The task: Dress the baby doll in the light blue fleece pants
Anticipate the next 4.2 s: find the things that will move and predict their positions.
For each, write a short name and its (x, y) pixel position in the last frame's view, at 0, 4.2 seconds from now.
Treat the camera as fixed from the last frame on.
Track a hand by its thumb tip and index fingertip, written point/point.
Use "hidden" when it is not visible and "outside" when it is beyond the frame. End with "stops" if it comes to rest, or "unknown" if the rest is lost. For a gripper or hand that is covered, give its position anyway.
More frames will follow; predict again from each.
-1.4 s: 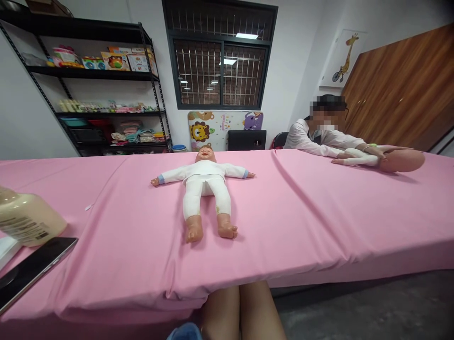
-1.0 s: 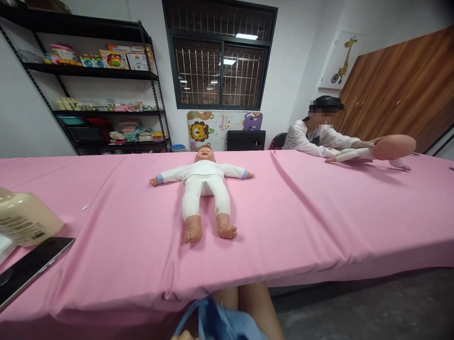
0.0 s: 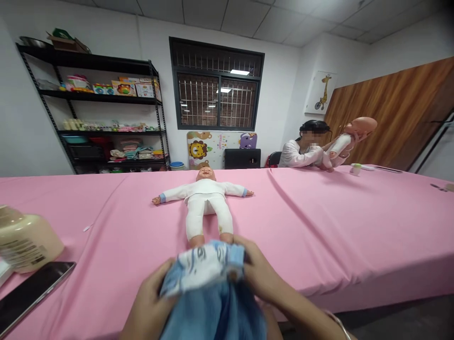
light blue fleece pants: (211, 297) (205, 238)
right hand: (224, 261)/(227, 260) (202, 215)/(198, 207)

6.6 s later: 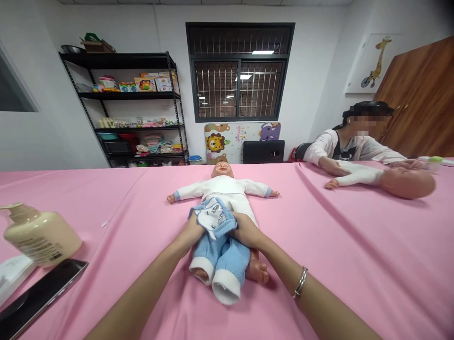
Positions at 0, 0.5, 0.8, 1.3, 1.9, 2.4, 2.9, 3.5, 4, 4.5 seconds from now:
light blue fleece pants: (219, 246) (219, 237) (218, 237) (226, 238) (220, 238) (221, 239) (225, 249) (225, 249) (230, 248) (233, 246)
left hand: (215, 218)/(214, 204) (215, 215)/(214, 206) (202, 210)/(208, 209) (214, 222)/(210, 236) (216, 213)/(216, 212) (216, 215)/(217, 213) (232, 239)/(236, 240) (217, 223)/(224, 228) (236, 240)/(230, 242) (232, 229)/(227, 233)
right hand: (226, 231)/(221, 227) (235, 217)/(230, 212) (231, 210)/(237, 219) (246, 193)/(234, 202) (235, 205)/(231, 213) (242, 208)/(243, 203) (241, 205)/(247, 185) (239, 210)/(246, 185) (242, 201)/(254, 184) (240, 201)/(236, 189)

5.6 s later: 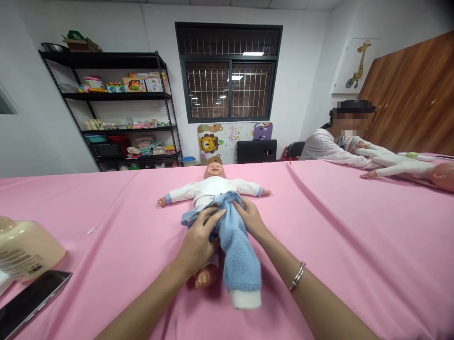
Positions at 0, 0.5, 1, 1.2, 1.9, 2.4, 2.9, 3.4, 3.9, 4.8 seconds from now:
baby doll in white top with blue cuffs: (215, 194) (215, 194) (215, 194) (215, 194) (215, 194) (215, 194) (215, 194) (215, 195) (217, 210) (218, 206)
light blue fleece pants: (228, 240) (229, 244) (224, 235) (224, 236) (222, 235) (221, 230) (223, 225) (220, 225) (218, 247) (220, 236)
left hand: (217, 234)/(226, 212) (214, 231)/(230, 221) (219, 216)/(227, 207) (215, 214)/(223, 209) (221, 212)/(221, 213) (217, 209)/(218, 208) (216, 208)/(214, 208) (203, 211)/(202, 201) (206, 213)/(208, 207) (201, 201)/(202, 194)
right hand: (231, 201)/(228, 201) (234, 200)/(229, 199) (238, 224)/(230, 213) (240, 232)/(234, 223) (234, 213)/(231, 207) (235, 226)/(233, 218) (241, 211)/(234, 207) (235, 208)/(232, 201) (235, 217)/(229, 209) (238, 207)/(237, 205)

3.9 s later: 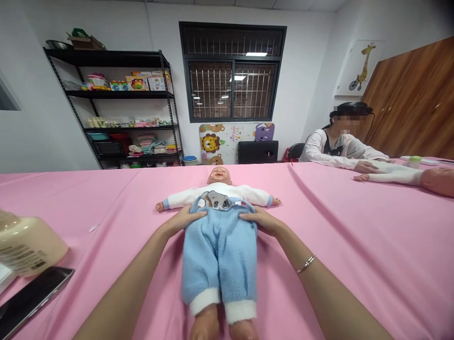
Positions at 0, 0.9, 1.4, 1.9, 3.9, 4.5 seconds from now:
baby doll in white top with blue cuffs: (219, 210) (220, 206) (220, 206) (223, 200) (226, 222) (226, 222)
light blue fleece pants: (220, 247) (222, 236) (222, 237) (224, 229) (232, 254) (232, 254)
left hand: (209, 213)/(209, 207) (203, 201)/(204, 194) (198, 218)/(201, 216) unknown
right hand: (238, 218)/(232, 210) (240, 208)/(239, 205) (240, 211)/(238, 213) (247, 199)/(240, 201) (256, 196)/(255, 195) (254, 197)/(256, 200)

